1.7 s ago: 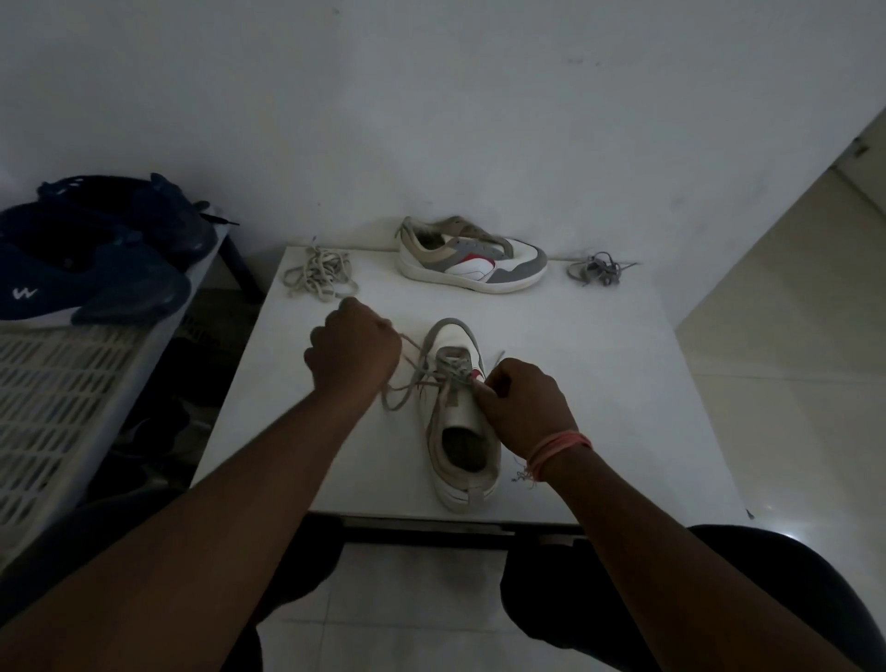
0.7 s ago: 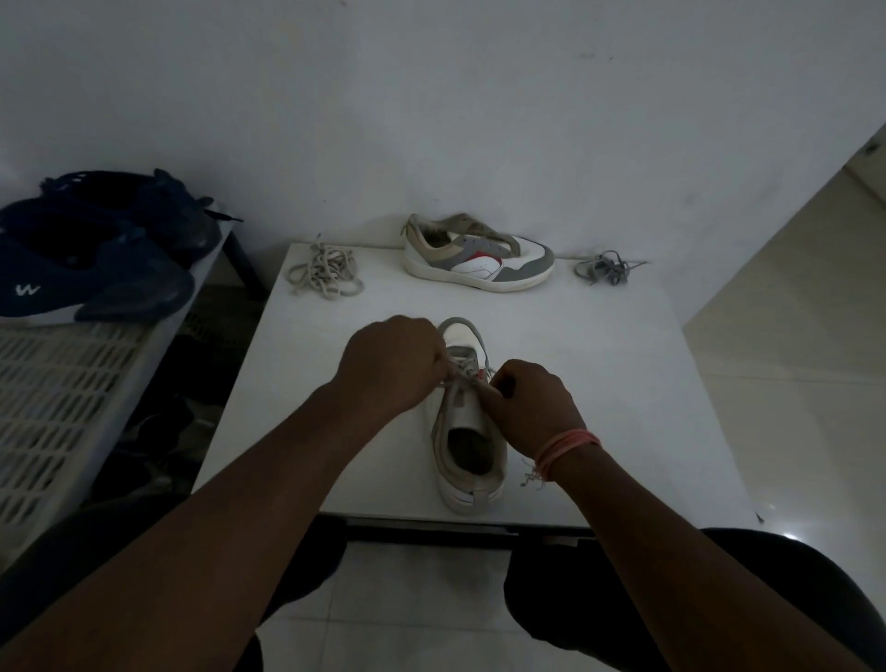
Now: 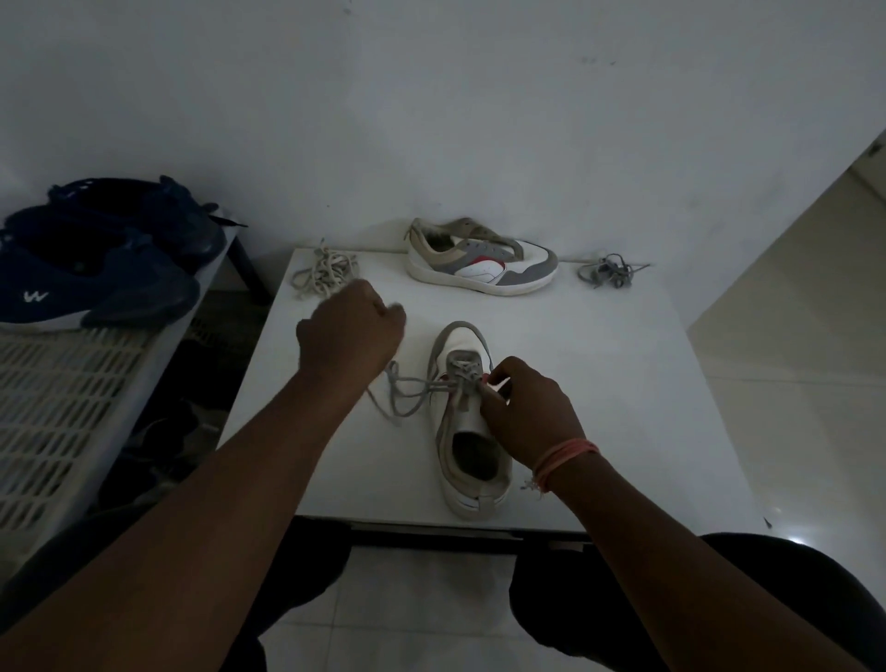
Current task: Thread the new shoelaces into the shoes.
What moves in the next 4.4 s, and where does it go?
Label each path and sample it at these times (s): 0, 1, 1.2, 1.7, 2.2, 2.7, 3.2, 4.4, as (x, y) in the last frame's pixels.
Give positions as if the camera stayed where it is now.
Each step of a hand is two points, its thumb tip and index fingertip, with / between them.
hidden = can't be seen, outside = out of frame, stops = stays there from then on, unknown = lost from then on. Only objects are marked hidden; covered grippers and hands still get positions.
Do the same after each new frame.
grey shoelace: (429, 384) (470, 377) (461, 372) (465, 373) (475, 374) (467, 375) (473, 370) (475, 375)
left hand: (400, 304)/(379, 318) (450, 388)/(447, 398) (448, 387)/(447, 391) (450, 390)/(455, 387) (451, 394)/(457, 388) (452, 394)/(457, 389) (475, 377)/(464, 369) (478, 371)/(479, 369)
right hand: (485, 392)/(488, 385) (525, 365)/(530, 362) (477, 391)/(475, 374) (484, 384)/(487, 357) (549, 339)/(559, 342) (494, 365)/(500, 366) (476, 389)/(484, 381) (488, 377)/(495, 383)

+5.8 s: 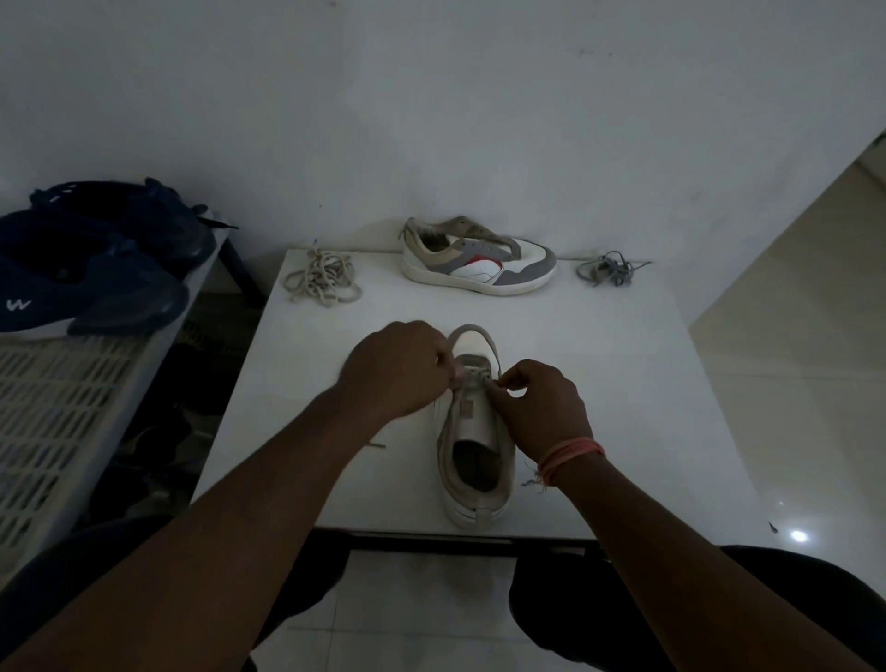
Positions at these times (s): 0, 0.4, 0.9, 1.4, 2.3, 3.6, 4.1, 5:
grey shoelace: (468, 376) (447, 384) (468, 377) (476, 371) (467, 371) (490, 374) (500, 386) (488, 372)
left hand: (453, 358)/(449, 366) (408, 356)/(376, 339) (444, 387)/(447, 382) (447, 384)/(442, 386) (449, 383)/(444, 384) (450, 382)/(444, 387) (453, 379)/(444, 388) (465, 383)/(481, 362)
right hand: (487, 382)/(498, 386) (486, 382)/(492, 379) (507, 386)/(492, 370) (543, 350)/(548, 354) (489, 369)/(493, 367) (534, 356)/(547, 322) (550, 347)/(567, 341) (501, 382)/(501, 383)

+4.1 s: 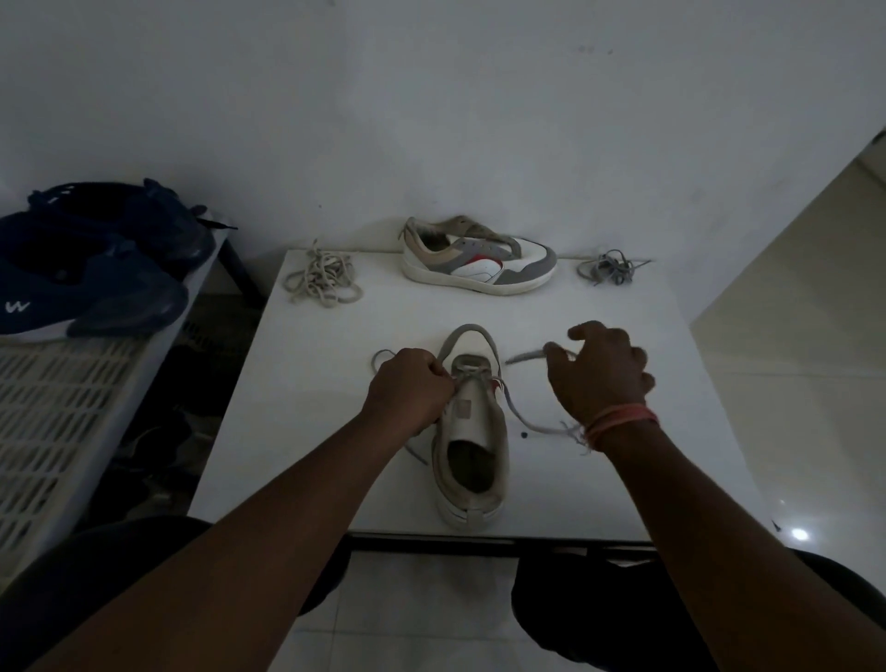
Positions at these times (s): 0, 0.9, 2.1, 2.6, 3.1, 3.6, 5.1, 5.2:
grey shoelace: (501, 385) (489, 372) (471, 366) (471, 374) (467, 367) (456, 379) (469, 367) (470, 372)
left hand: (454, 379)/(445, 387) (466, 382)/(482, 361) (467, 334)/(480, 347) (464, 373)/(461, 371) (476, 357)/(458, 341) (445, 306)/(446, 335) (441, 368)/(433, 370) (444, 382)/(434, 387)
right hand: (551, 346)/(569, 340) (502, 382)/(502, 383) (498, 378)/(500, 379) (490, 384)/(495, 393) (492, 383)/(499, 387) (493, 382)/(500, 386) (505, 389)/(497, 359) (503, 399)/(490, 357)

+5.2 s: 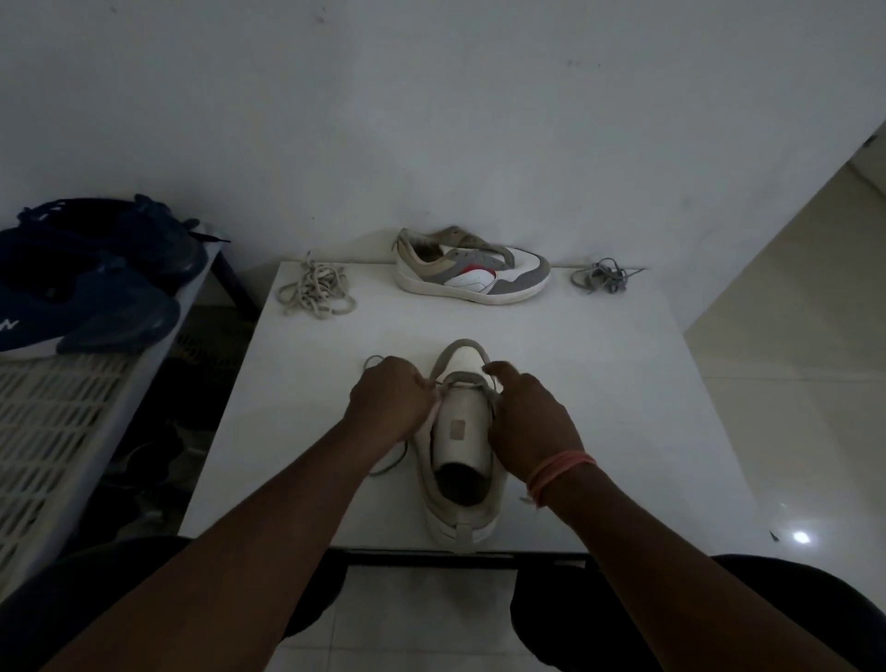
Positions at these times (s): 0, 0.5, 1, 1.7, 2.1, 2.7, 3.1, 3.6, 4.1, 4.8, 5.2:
white and grey sneaker: (461, 443) (467, 445) (465, 446) (469, 445) (466, 451) (469, 448) (464, 452) (471, 448) (474, 445) (479, 446) (482, 433)
grey shoelace: (462, 384) (473, 382) (472, 380) (460, 382) (449, 383) (480, 379) (452, 382) (460, 382) (496, 378) (484, 369) (474, 379)
left hand: (437, 394)/(427, 399) (441, 397)/(434, 406) (443, 397)/(440, 403) (434, 396)/(436, 403) (434, 398)/(439, 402) (447, 404)/(445, 407) (441, 398)/(443, 398) (442, 403)/(442, 406) (443, 405)/(442, 407) (474, 401)/(446, 388) (515, 456)/(469, 415)
right hand: (496, 410)/(482, 368) (520, 364)/(529, 365) (525, 355)/(534, 356) (493, 368)/(497, 370) (460, 390)/(462, 387) (514, 353)/(512, 363) (461, 395)/(466, 391) (481, 390)/(486, 400) (542, 349)/(536, 365) (496, 385)/(498, 366) (503, 383)/(495, 397)

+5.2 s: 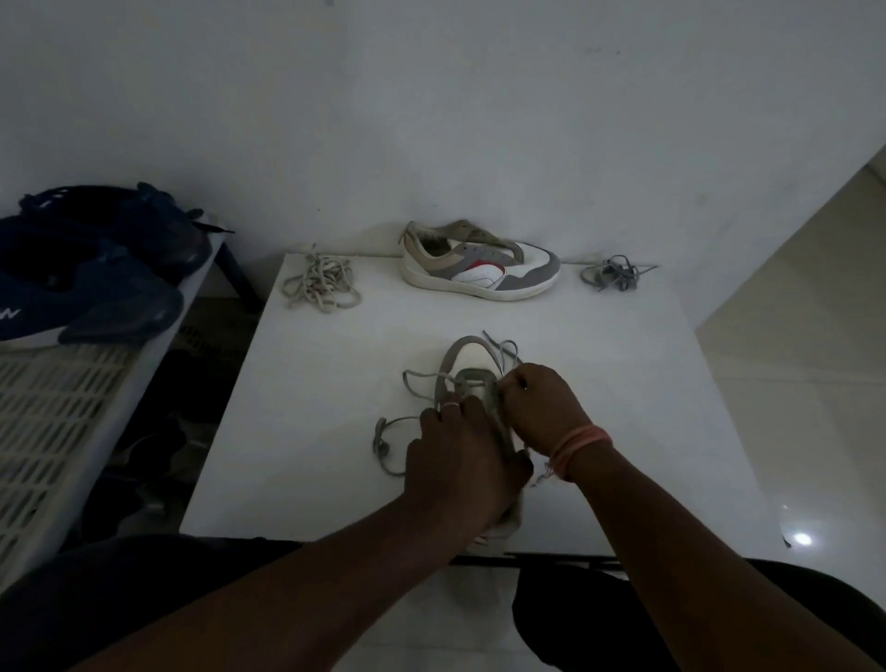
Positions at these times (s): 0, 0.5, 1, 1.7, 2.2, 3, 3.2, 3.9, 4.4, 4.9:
white and grey sneaker: (490, 432) (471, 426) (469, 426) (468, 424) (467, 423) (468, 425) (469, 424) (459, 423) (467, 427) (466, 417)
grey shoelace: (482, 377) (453, 383) (482, 378) (532, 387) (541, 375) (548, 368) (525, 380) (537, 397) (524, 385) (556, 341)
left hand: (524, 457)/(477, 414) (502, 447)/(476, 400) (500, 439)/(473, 404) (496, 437)/(472, 402) (497, 436)/(474, 401) (497, 435)/(470, 400) (498, 433)/(478, 408) (491, 427)/(462, 403) (504, 397)/(494, 374) (575, 379)/(579, 451)
right hand: (511, 381)/(504, 395) (502, 374)/(524, 375) (519, 352)/(530, 345) (571, 291)/(578, 316) (582, 286)/(605, 340) (607, 303)/(579, 287) (530, 352)/(527, 331) (542, 343)/(549, 375) (523, 420)/(528, 401) (551, 361)/(540, 373)

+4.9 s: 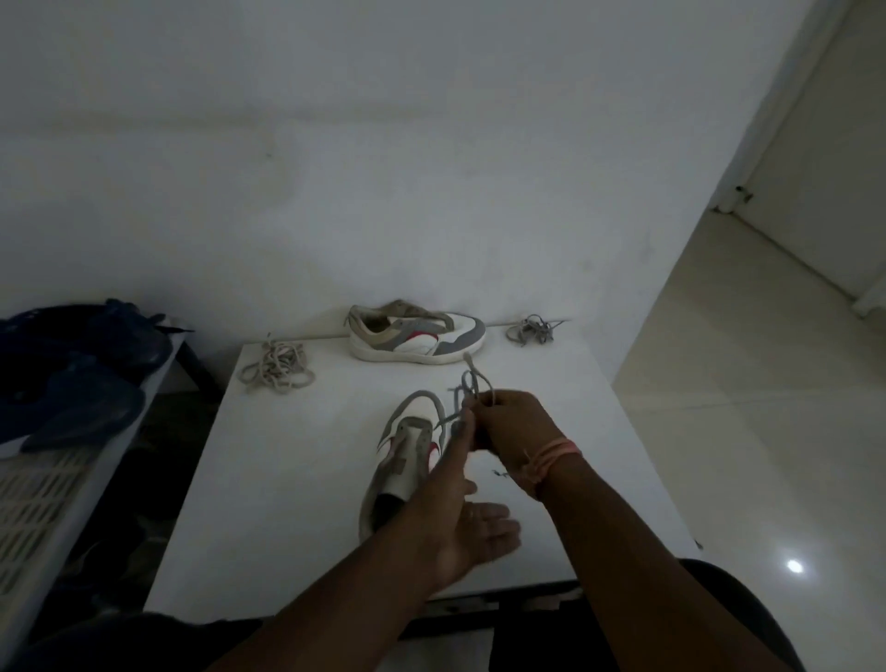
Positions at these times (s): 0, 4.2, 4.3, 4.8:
grey shoelace: (471, 392) (450, 336) (450, 336) hidden
cream shoelace: (277, 366) (237, 354) (214, 348) (235, 293)
left hand: (479, 420)/(501, 484) (212, 370)/(226, 358) (210, 374)/(228, 365) (244, 332)/(267, 345)
right hand: (468, 409)/(461, 421) (281, 353)/(284, 358) (269, 309)/(261, 304) (356, 207)/(333, 185)

